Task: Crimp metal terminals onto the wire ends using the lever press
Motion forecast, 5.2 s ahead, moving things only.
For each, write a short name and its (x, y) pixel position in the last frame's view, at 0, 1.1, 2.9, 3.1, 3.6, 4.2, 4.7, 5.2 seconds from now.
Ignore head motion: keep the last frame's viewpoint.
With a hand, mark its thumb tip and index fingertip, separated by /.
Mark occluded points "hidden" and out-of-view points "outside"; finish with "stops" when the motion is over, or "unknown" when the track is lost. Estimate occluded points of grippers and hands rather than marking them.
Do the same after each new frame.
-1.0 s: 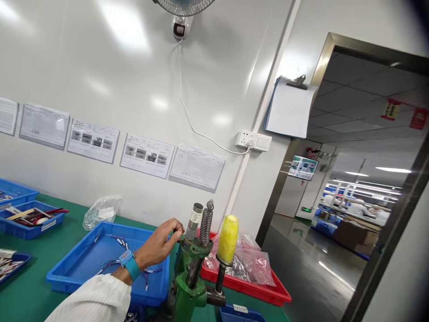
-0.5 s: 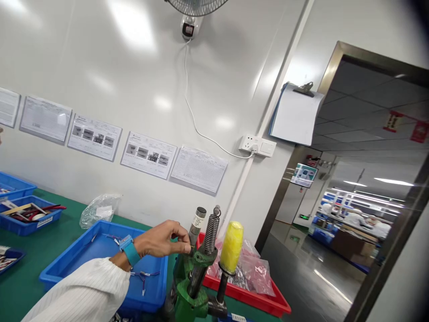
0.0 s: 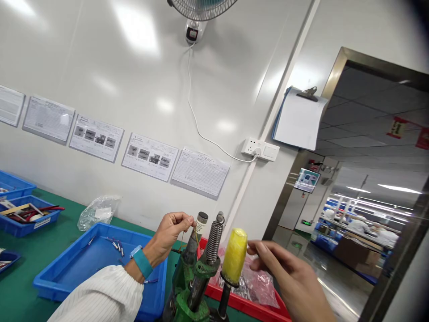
thin rubber band: (196, 234) (187, 250) (186, 251) (187, 251) (187, 250) (189, 251) (195, 236) (201, 219)
left hand: (198, 217)/(194, 228) (177, 249)/(186, 251) (176, 249)/(178, 252) (177, 246)/(175, 257) (178, 248)/(181, 246) (186, 245)/(183, 252) (199, 241)/(188, 248) (204, 212)/(200, 225)
right hand: (262, 256)/(256, 266) (210, 211)/(219, 230) (200, 249)/(199, 241) (197, 249)/(196, 242) (192, 249)/(189, 244) (207, 248)/(202, 251) (250, 238)/(242, 240) (205, 225)/(200, 213)

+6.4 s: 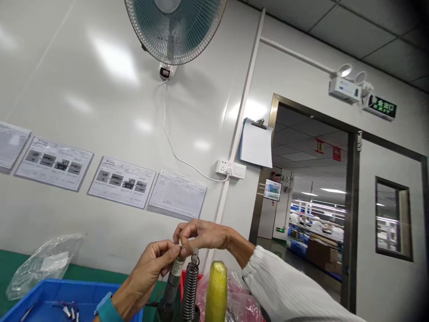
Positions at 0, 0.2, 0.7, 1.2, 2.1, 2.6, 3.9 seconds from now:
thin rubber band: (181, 250) (178, 246) (165, 262) (161, 267) (171, 255) (159, 274) (175, 263)
left hand: (181, 244)/(176, 261) (183, 238)/(179, 252) (169, 255)/(166, 263) (158, 258)/(156, 262) (171, 261)/(168, 279) (171, 254)/(166, 267) (174, 260)/(173, 271)
right hand: (181, 261)/(189, 254) (181, 248)/(187, 247) (161, 247)/(171, 253) (159, 256)/(164, 259) (172, 239)/(172, 247) (168, 249)/(167, 256) (171, 243)/(179, 251)

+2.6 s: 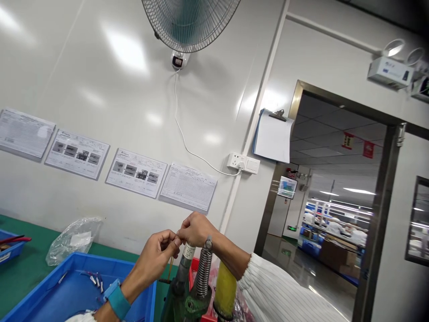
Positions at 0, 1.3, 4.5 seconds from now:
thin rubber band: (173, 256) (188, 248) (178, 279)
left hand: (185, 239)/(179, 250) (187, 245)/(186, 254) (174, 279)/(175, 281)
right hand: (181, 235)/(180, 241) (185, 230)/(192, 237) unknown

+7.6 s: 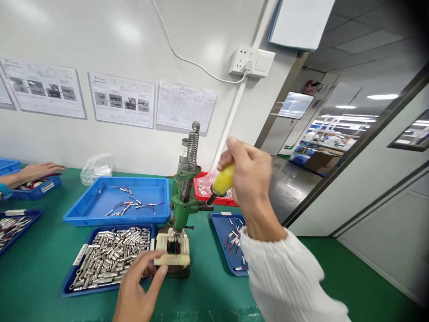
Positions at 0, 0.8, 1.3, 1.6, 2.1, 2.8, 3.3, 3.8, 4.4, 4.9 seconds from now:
press lever with yellow handle: (225, 178) (217, 166) (216, 165) (216, 164) (215, 166) (219, 164) stops
short wire with metal ends: (176, 243) (153, 242) (151, 242) (151, 241) hidden hidden hidden hidden hidden hidden
short wire with metal ends: hidden hidden hidden hidden hidden hidden (233, 222) (182, 239) (176, 242) (176, 243)
left hand: (166, 268)/(165, 258) (150, 235)/(152, 230) (148, 237)/(148, 230) (150, 239)/(149, 233) (144, 219)/(144, 217) (144, 229)/(145, 234) (147, 228)/(149, 232) (146, 230)/(145, 232) (159, 243)/(154, 239) (164, 240)/(158, 238)
right hand: (226, 138)/(227, 166) (209, 128)/(214, 151) (209, 129)/(213, 151) (210, 129)/(212, 151) (210, 130)/(214, 151) (236, 192)/(235, 205) (236, 222)/(235, 223) (183, 244)/(181, 252) (175, 245)/(177, 261) (175, 245)/(177, 263)

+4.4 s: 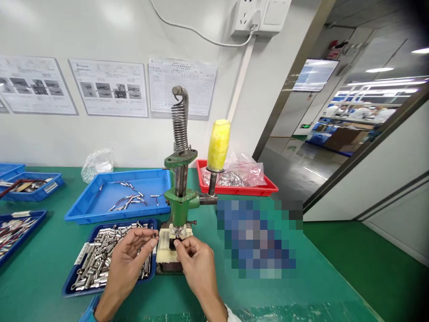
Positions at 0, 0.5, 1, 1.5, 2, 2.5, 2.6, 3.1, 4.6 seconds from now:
short wire with metal ends: (178, 236) (178, 237) (177, 237) (177, 239) (178, 240) (179, 241) (179, 241) (175, 241) (147, 228)
silver metal terminal sleeve: (156, 236) (160, 234) (155, 230) (164, 228) (174, 231) (175, 232) (174, 234) (171, 234) (146, 225)
left hand: (156, 240)/(152, 235) (162, 237)/(157, 233) (157, 230)/(155, 223) (167, 229)/(160, 219) (174, 229)/(174, 216) (176, 232)/(175, 218) (172, 233)/(172, 218) (168, 235)/(171, 226) (148, 223)/(148, 216)
right hand: (177, 239)/(179, 256) (177, 240)/(180, 258) (176, 240)/(181, 259) (177, 240)/(180, 258) (177, 241)/(180, 259) (178, 245)/(183, 260) (191, 240)/(192, 249) (216, 94)/(209, 128) (206, 103)/(208, 129)

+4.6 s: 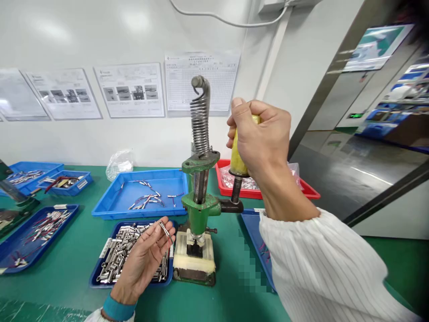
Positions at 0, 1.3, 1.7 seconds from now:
left hand: (165, 226)/(165, 218) (163, 228)/(167, 232) (162, 230)/(165, 232)
right hand: (231, 94)/(232, 126) (232, 97)/(233, 125) (232, 112)/(232, 121)

